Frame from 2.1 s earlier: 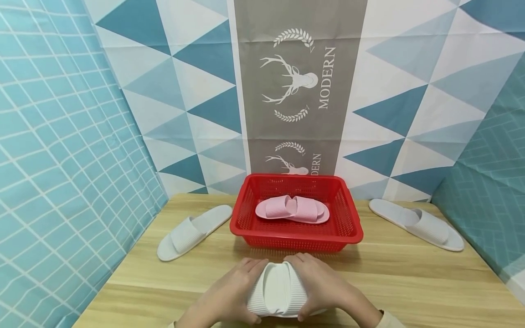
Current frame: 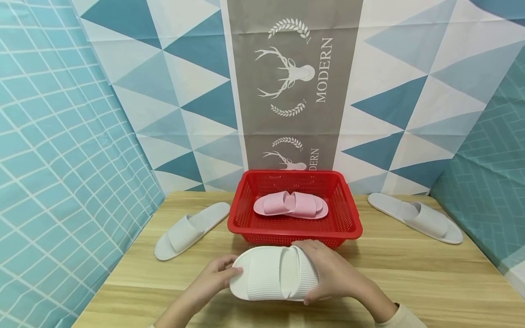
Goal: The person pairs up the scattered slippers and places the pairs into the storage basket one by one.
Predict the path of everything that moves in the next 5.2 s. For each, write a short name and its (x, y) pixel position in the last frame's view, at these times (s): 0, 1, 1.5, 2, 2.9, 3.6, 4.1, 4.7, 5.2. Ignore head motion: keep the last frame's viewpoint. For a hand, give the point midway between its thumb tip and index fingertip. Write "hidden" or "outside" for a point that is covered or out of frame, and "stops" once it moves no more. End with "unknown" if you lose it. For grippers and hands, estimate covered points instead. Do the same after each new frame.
white ribbed slipper: (267, 273) (265, 275) (264, 274) (264, 274) (265, 277) (265, 271) (267, 261) stops
white ribbed slipper: (304, 272) (305, 274) (306, 273) (306, 273) (307, 275) (308, 269) (311, 262) stops
left hand: (239, 268) (235, 269) (234, 268) (234, 268) (235, 267) (235, 260) (229, 242) (219, 222) (224, 216)
right hand: (293, 277) (308, 262) (320, 258) (322, 263) (323, 265) (326, 260) (329, 254) stops

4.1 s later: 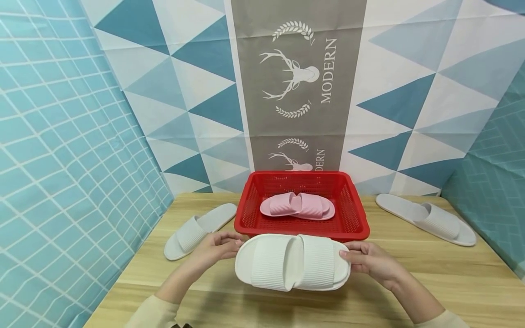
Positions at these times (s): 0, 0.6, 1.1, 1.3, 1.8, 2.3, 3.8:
white ribbed slipper: (272, 261) (274, 262) (275, 262) (274, 261) (274, 261) (275, 255) (285, 200)
white ribbed slipper: (316, 262) (317, 263) (319, 262) (319, 261) (319, 261) (319, 254) (322, 199)
left hand: (235, 242) (225, 222) (230, 216) (233, 214) (236, 208) stops
right hand: (335, 255) (337, 255) (338, 254) (338, 253) (337, 251) (338, 244) (344, 190)

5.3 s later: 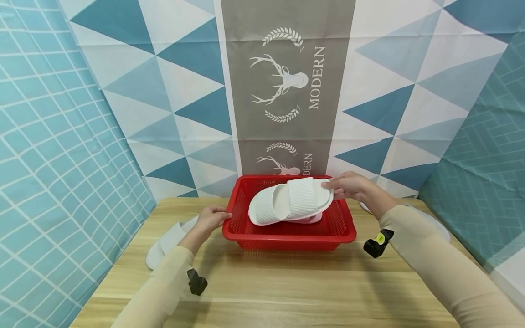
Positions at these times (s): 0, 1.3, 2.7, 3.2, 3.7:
white ribbed slipper: (271, 205) (261, 219) (267, 224) stops
white ribbed slipper: (301, 199) (285, 210) (299, 224) stops
left hand: (224, 215) (224, 214) (223, 214) (209, 214) (190, 223)
right hand: (319, 186) (295, 196) (315, 206) (323, 200) (348, 198)

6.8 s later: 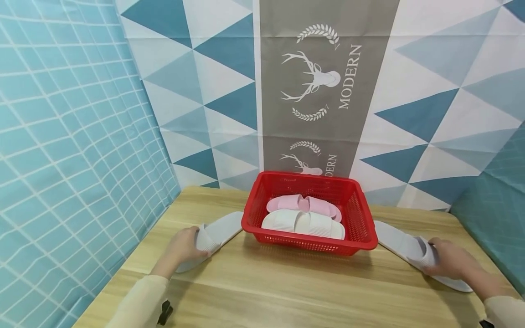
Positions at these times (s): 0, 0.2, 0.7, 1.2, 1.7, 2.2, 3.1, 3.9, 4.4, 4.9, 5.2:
light gray slipper: (209, 240) (209, 242) (208, 247) (213, 248) (216, 248) (217, 248) (218, 249) (215, 243) (215, 238) (213, 238) (212, 243)
light gray slipper: (419, 253) (417, 257) (417, 259) (417, 262) (417, 261) (417, 261) (419, 263) (433, 262) (439, 260) stops
left hand: (197, 244) (196, 250) (196, 253) (199, 251) (201, 252) (202, 252) (201, 253) (195, 252) (187, 254) (183, 257) (184, 263)

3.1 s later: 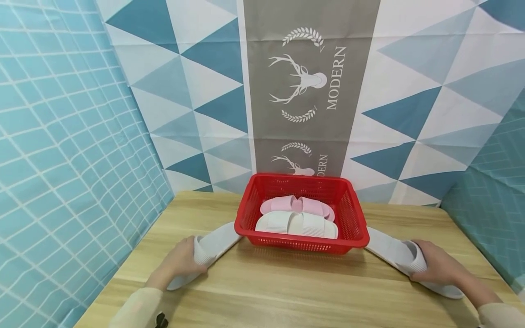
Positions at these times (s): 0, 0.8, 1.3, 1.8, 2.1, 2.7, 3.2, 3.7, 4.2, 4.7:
light gray slipper: (205, 252) (198, 252) (193, 252) (191, 254) (189, 260) (190, 262) (200, 264) (210, 267) (221, 266) (229, 265)
light gray slipper: (409, 259) (422, 257) (429, 256) (432, 259) (432, 259) (410, 267) (396, 275) (388, 282) (378, 284) (374, 282)
left hand: (195, 258) (188, 256) (180, 259) (177, 262) (177, 269) (172, 274) (181, 274) (190, 275) (207, 276) (216, 274)
right hand: (409, 262) (427, 262) (437, 261) (445, 265) (442, 267) (421, 275) (400, 281) (395, 288) (380, 290) (375, 288)

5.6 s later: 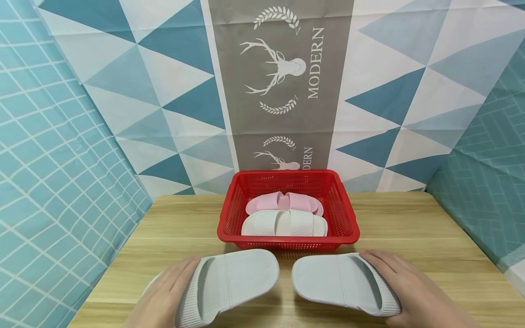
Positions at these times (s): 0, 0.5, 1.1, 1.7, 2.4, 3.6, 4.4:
light gray slipper: (215, 285) (216, 287) (219, 289) (219, 291) (222, 293) (228, 295) (233, 297)
light gray slipper: (358, 283) (356, 285) (352, 285) (349, 284) (343, 282) (335, 285) (333, 286)
left hand: (202, 297) (204, 299) (207, 300) (208, 301) (210, 304) (216, 304) (220, 309)
right hand: (363, 290) (361, 292) (356, 292) (351, 293) (344, 291) (333, 292) (331, 294)

